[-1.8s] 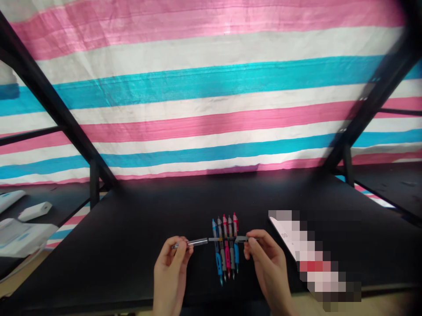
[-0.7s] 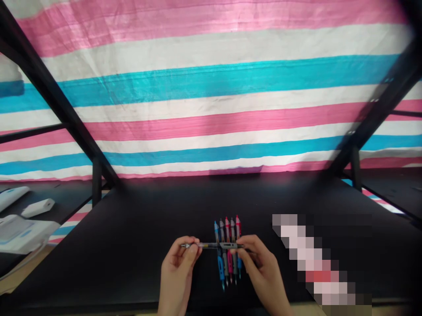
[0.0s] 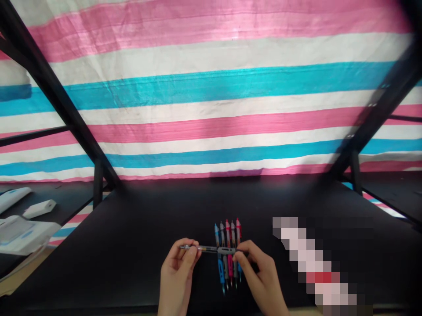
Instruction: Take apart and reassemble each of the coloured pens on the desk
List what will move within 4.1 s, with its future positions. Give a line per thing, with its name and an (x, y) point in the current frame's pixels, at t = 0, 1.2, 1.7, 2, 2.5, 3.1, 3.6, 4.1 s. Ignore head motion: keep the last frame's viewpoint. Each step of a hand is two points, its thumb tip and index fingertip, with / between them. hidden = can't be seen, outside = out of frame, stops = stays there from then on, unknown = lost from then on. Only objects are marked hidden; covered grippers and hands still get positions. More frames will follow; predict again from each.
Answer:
grey and black pen: (211, 249) (190, 261) (187, 263) (179, 262) (164, 253) (159, 255) (150, 258) (150, 258)
left hand: (195, 247)/(190, 242) (183, 238)/(173, 226) (183, 237)/(174, 226) (177, 235)/(169, 223) (167, 226)/(163, 218) (160, 233)/(160, 223) (213, 262)/(227, 255) (201, 251)/(213, 249)
right hand: (236, 251)/(235, 259) (242, 248)/(234, 250) (240, 250)/(233, 251) (239, 252)/(233, 252) (241, 252)/(235, 252) (240, 255)/(235, 252) (244, 249)/(237, 250) (240, 254)/(233, 250)

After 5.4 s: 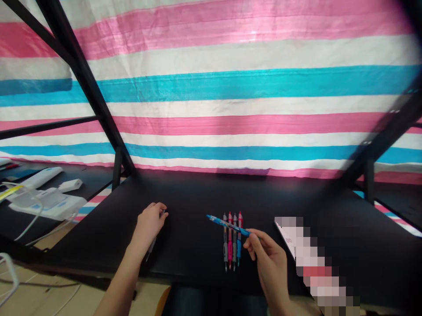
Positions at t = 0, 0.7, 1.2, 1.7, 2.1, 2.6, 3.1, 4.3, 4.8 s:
grey and black pen: (154, 241) (160, 232) stops
light blue pen: (231, 226) (225, 231) (222, 232) (220, 231) (220, 234) (224, 229) (221, 229) (219, 236) (215, 234)
left hand: (165, 213)/(167, 211) (212, 227)/(212, 224) (205, 227)/(203, 226) (204, 228)/(202, 225) (204, 228)/(200, 225) (192, 226)/(188, 227) (190, 225)/(185, 226) (203, 229)/(198, 227) (198, 226)/(195, 226)
right hand: (250, 234)/(245, 232) (245, 233)/(240, 238) (242, 235)/(238, 233) (245, 232)/(241, 237) (243, 232)/(240, 240) (251, 234)/(251, 229) (257, 234)/(256, 230) (243, 237)/(240, 248) (238, 239)/(236, 230)

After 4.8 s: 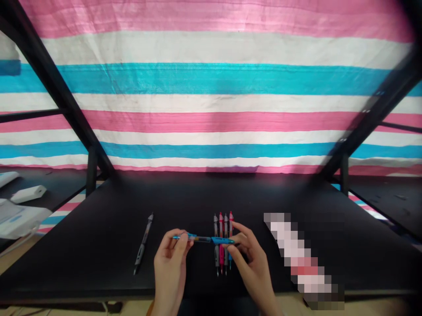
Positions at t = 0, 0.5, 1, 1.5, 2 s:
light blue pen: (206, 240) (204, 242) (206, 239) (212, 232) (188, 249)
left hand: (187, 234)/(183, 233) (184, 233)/(181, 232) (186, 230)/(183, 229) (197, 221)/(187, 211) (182, 218)/(177, 209)
right hand: (229, 242)/(227, 233) (226, 247)/(222, 247) (228, 244)/(223, 250) (227, 244)/(224, 249) (231, 242)/(225, 243)

